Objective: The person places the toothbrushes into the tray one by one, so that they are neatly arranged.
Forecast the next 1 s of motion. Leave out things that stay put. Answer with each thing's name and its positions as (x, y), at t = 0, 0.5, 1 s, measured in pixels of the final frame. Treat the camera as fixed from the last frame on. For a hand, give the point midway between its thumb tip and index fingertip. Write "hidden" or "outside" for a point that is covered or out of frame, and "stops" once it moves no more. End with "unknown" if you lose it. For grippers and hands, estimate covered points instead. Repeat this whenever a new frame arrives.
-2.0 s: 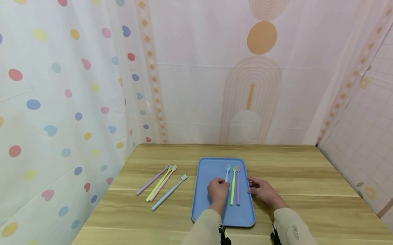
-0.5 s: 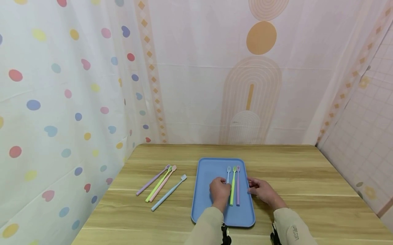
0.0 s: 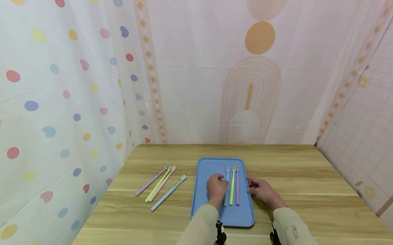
left hand: (216, 178) (211, 174) (203, 168)

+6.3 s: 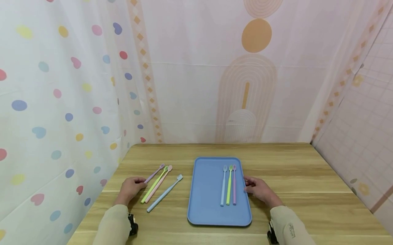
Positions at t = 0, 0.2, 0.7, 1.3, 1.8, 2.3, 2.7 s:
purple toothbrush: (149, 179) (149, 178) (146, 179) (146, 173) (153, 169) (160, 166) (168, 164)
left hand: (138, 182) (138, 182) (137, 179) (138, 175) (145, 170) (153, 167) (161, 166)

